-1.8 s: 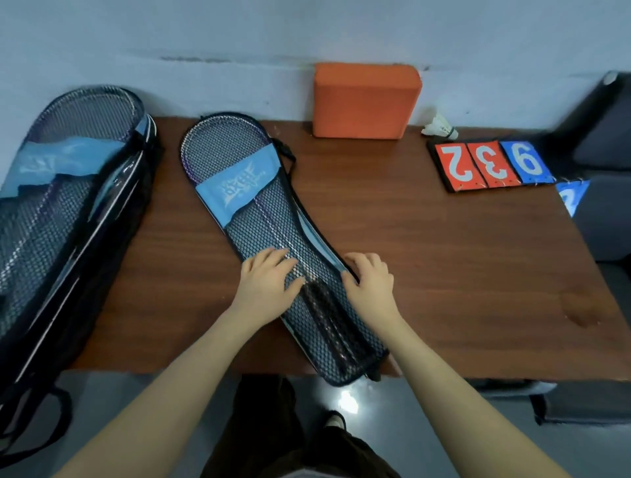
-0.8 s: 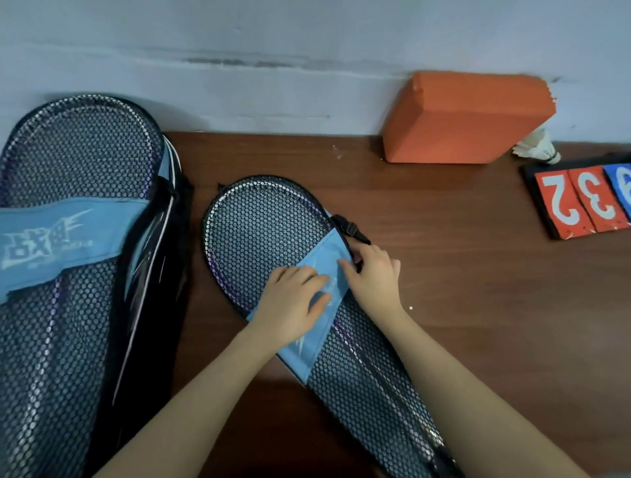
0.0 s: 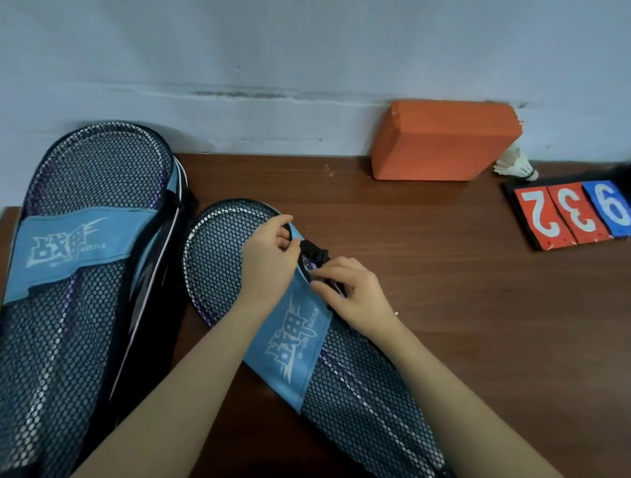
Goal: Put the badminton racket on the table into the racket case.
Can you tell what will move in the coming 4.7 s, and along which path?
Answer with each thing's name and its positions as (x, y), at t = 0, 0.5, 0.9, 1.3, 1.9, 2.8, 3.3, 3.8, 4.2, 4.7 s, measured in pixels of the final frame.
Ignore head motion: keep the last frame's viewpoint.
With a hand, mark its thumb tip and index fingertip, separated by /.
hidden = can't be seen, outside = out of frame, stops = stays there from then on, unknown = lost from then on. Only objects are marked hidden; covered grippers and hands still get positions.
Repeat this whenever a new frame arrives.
blue and black mesh racket case with rackets: (323, 360) (324, 364) (329, 376) (331, 373) (334, 363) (327, 365) (326, 371) (317, 358) (337, 375) (359, 373)
left hand: (296, 237)/(291, 214) (288, 246)/(288, 230) (287, 251)/(287, 234) (302, 242)/(289, 220) (299, 231)/(298, 211) (275, 226)/(271, 212) (337, 303)/(338, 302) (325, 277)/(326, 278) (365, 331)/(363, 331) (367, 306)/(366, 303)
right hand: (311, 280)/(308, 271) (301, 264)/(298, 237) (319, 245)/(312, 239) (302, 212)/(297, 222) (311, 255)/(312, 235) (365, 301)/(359, 303) (358, 303)/(350, 305) (397, 334)/(396, 340) (392, 342)/(387, 344) (476, 388)/(472, 393)

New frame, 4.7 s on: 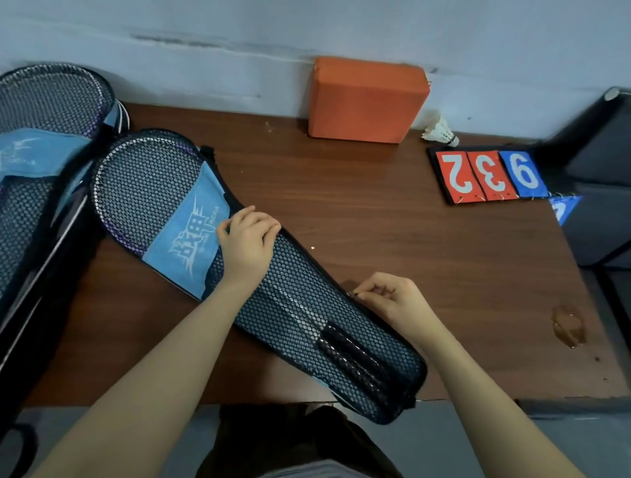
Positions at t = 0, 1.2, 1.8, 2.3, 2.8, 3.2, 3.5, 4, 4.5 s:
blue and black mesh racket case with rackets: (259, 280) (300, 285) (301, 270) (285, 268) (299, 300) (294, 314) (291, 311) (274, 317) outside
left hand: (274, 226)/(276, 226) (404, 306)/(398, 308) (402, 279)/(402, 277) (324, 310)/(283, 288) (313, 340)/(291, 298) (288, 328)/(245, 307) (282, 316)/(250, 289) (246, 299)/(230, 260) outside
right hand: (360, 295)/(356, 298) (434, 314)/(431, 315) (456, 342)/(455, 346) (391, 279)/(387, 260) (385, 322)/(383, 301) (323, 296)/(317, 265) (330, 285)/(314, 265) (310, 291)/(308, 268) (21, 286)/(25, 259)

